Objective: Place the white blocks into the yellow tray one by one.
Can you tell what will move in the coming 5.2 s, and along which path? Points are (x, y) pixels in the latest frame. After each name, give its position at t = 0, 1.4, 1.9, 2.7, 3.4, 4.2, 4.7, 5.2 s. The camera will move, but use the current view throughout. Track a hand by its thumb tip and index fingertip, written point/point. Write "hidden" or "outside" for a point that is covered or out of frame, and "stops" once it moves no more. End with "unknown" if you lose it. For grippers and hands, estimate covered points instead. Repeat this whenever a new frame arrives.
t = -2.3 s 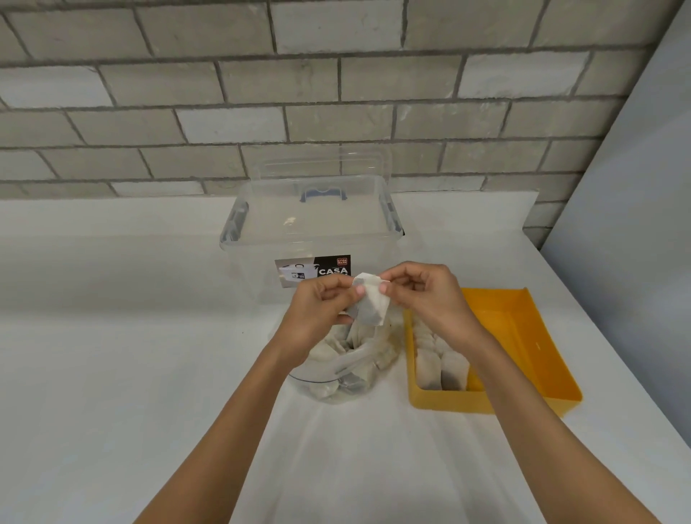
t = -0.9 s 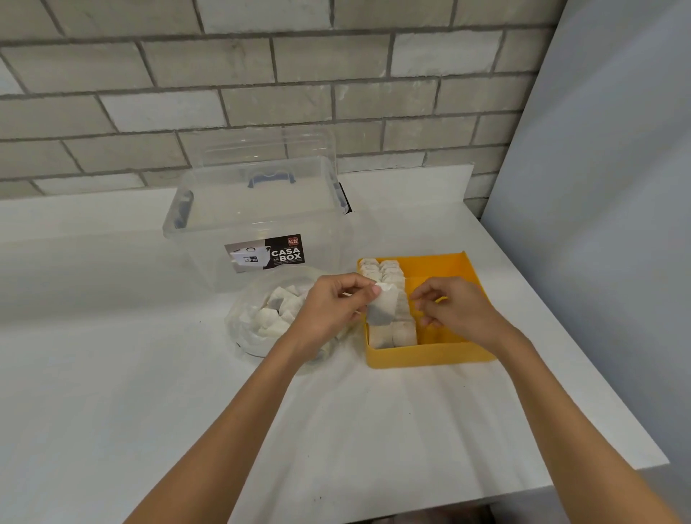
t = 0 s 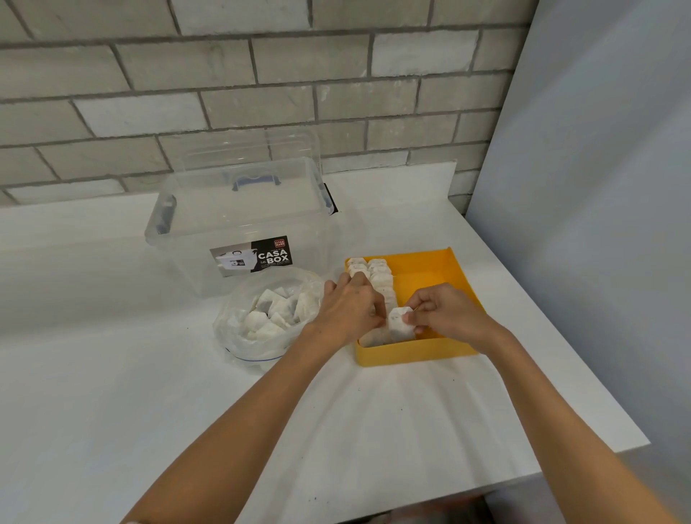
white tea-bag-like block: hidden hidden hidden hidden (295, 285) (300, 266) (293, 265) (298, 275)
white tea-bag-like block: hidden hidden hidden hidden (291, 286) (298, 268) (289, 268) (294, 278)
white tea-bag-like block: hidden hidden hidden hidden (287, 286) (295, 269) (283, 273) (289, 281)
left hand: (387, 310)/(387, 309) (278, 270)/(284, 267) (254, 323)/(267, 319) (258, 322)/(270, 314) (286, 303)/(278, 266) (304, 282)/(295, 282) (293, 272)/(302, 269) (292, 275)/(303, 275)
right hand: (404, 319)/(406, 318) (331, 276)/(321, 280) (294, 313)/(288, 318) (261, 330)/(279, 335) (301, 275)/(303, 280) (300, 272)/(300, 273) (310, 259)/(305, 261) (303, 262)/(301, 259)

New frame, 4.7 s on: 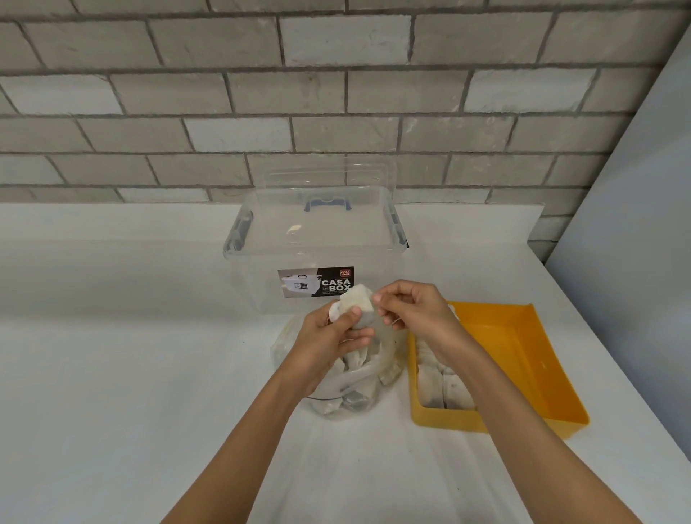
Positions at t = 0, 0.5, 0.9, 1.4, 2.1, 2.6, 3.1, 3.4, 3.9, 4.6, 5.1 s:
white tea-bag-like block: (358, 301) (362, 313) (391, 297) (490, 289) (473, 318) (463, 319) hidden hidden hidden hidden (467, 326)
white tea-bag-like block: (354, 305) (358, 316) (385, 300) (420, 301) (410, 305) (414, 309) (417, 307) (417, 306) (439, 299) (432, 306) (476, 301)
white tea-bag-like block: (348, 309) (351, 318) (378, 302) (414, 303) (404, 307) (407, 312) (411, 309) (411, 303) (408, 299) (416, 298) (391, 295)
left hand: (358, 309)/(367, 307) (356, 312)/(366, 313) (386, 297)/(393, 296) (422, 301)/(426, 298) (412, 304)/(416, 304) (416, 309)/(417, 308) (426, 308)/(433, 307) (415, 301)/(429, 301) (414, 302)/(426, 305) (434, 308)/(438, 293) (404, 290)/(406, 292)
right hand: (377, 298)/(371, 299) (369, 300)/(367, 297) (402, 282)/(397, 276) (501, 280)/(498, 276) (482, 320)/(480, 316) (474, 322)/(479, 318) (430, 307)/(432, 301) (439, 305)/(435, 300) (450, 304)/(455, 302) (449, 295)/(448, 280) (489, 287)/(486, 286)

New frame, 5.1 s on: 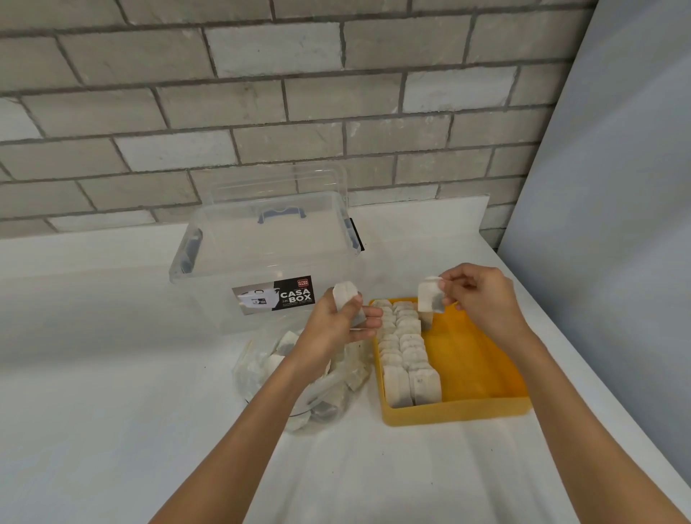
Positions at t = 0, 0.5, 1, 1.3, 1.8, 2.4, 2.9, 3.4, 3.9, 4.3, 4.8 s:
white tea-bag-like block: (431, 296) (425, 314) (426, 316) (428, 316) hidden hidden hidden hidden hidden hidden hidden
white tea-bag-like block: (348, 300) (369, 310) (390, 314) (401, 297) (438, 310) (427, 320) (424, 322) (424, 322) (424, 322) (424, 322) hidden
white tea-bag-like block: hidden hidden hidden hidden hidden hidden hidden hidden (316, 358) (311, 318) (367, 297)
white tea-bag-like block: hidden hidden hidden hidden hidden hidden hidden hidden (311, 360) (305, 319) (356, 293)
left hand: (360, 293)/(363, 295) (365, 296)/(378, 297) (386, 304)/(383, 300) (394, 288)/(391, 287) (387, 298)/(392, 294) (381, 303)/(386, 300) (338, 308)/(342, 304) (292, 363)/(306, 358) (312, 363)/(320, 353) (315, 321)/(320, 306) (351, 299)/(350, 285)
right hand: (441, 281)/(439, 280) (433, 307)/(431, 303) (445, 312)/(439, 304) (415, 278)/(411, 274) (444, 299)/(441, 299) (434, 318)/(435, 313) (419, 301)/(411, 298) (322, 343)/(320, 338) (335, 353)/(320, 347) (321, 318)/(316, 309) (376, 289)/(378, 286)

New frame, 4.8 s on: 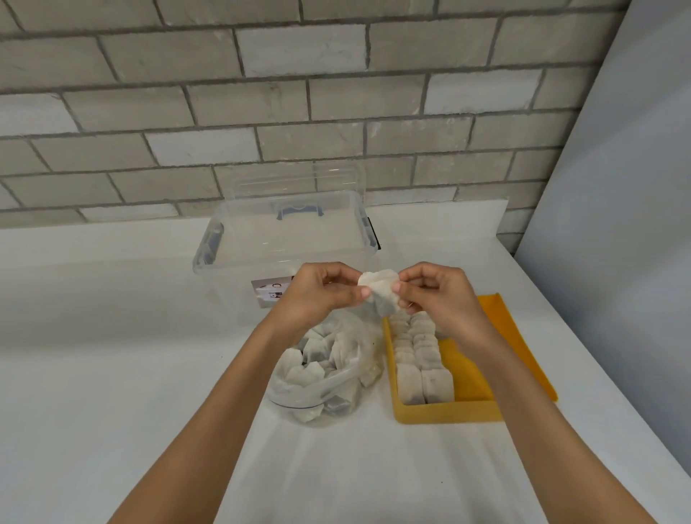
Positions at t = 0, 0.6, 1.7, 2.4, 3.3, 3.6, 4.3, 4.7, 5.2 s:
white tea-bag-like block: (384, 294) (449, 327) hidden hidden hidden hidden hidden hidden hidden
white tea-bag-like block: (374, 290) (389, 301) (431, 312) (446, 333) stops
white tea-bag-like block: hidden hidden hidden hidden hidden hidden (318, 320) (333, 303) (357, 309)
white tea-bag-like block: hidden hidden hidden hidden hidden hidden (310, 335) (347, 350) (380, 405)
left hand: (369, 296)/(368, 282) (380, 288)/(386, 287) (428, 296)/(433, 294) (408, 309)/(416, 309) (316, 320)/(326, 316) (311, 347)/(308, 341) (298, 324)/(291, 325) (331, 311)/(325, 314) (338, 302)/(333, 296)
right hand: (393, 287)/(395, 284) (464, 324)/(460, 324) (444, 305)/(434, 308) (455, 330)/(455, 329) (389, 315)/(376, 311) (339, 332)/(323, 330) (359, 317)/(348, 312) (341, 290)/(337, 294) (356, 310)/(355, 309)

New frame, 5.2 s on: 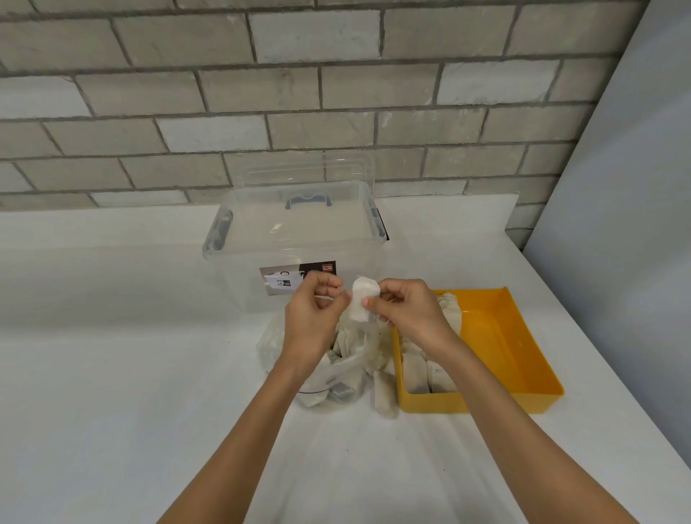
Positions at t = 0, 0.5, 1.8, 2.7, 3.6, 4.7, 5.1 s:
white tea-bag-like block: (364, 298) (356, 315) (452, 329) (457, 339) hidden hidden hidden
white tea-bag-like block: (384, 393) (384, 393) (384, 393) (383, 397) (473, 333) (457, 337) (457, 337)
left hand: (346, 291)/(341, 284) (353, 316)/(351, 307) (415, 315)/(426, 312) (372, 398)/(374, 399) (471, 319)/(472, 318) (410, 300)/(414, 288) (308, 326)/(318, 323)
right hand: (364, 299)/(363, 298) (365, 328)/(359, 310) (465, 330)/(464, 325) (473, 319)/(459, 312) (505, 332)/(493, 315) (468, 312)/(452, 305) (369, 314)/(351, 313)

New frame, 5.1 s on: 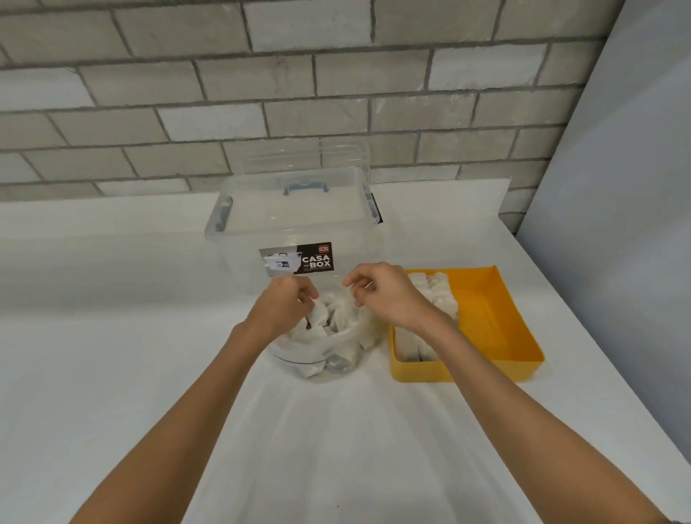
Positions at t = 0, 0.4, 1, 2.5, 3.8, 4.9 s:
white tea-bag-like block: hidden (318, 308) (322, 278) (414, 256) (447, 321) hidden
white tea-bag-like block: hidden (314, 310) (317, 280) (409, 263) (426, 287) (447, 326)
left hand: (305, 303)/(314, 301) (303, 320)/(309, 314) (321, 280)/(318, 272) (411, 264)/(407, 262) (420, 275)/(418, 277) (431, 299)/(433, 292)
right hand: (361, 289)/(345, 288) (324, 307)/(325, 293) (331, 273)/(324, 267) (418, 254)/(422, 245) (464, 313)/(466, 309) (473, 290)/(470, 290)

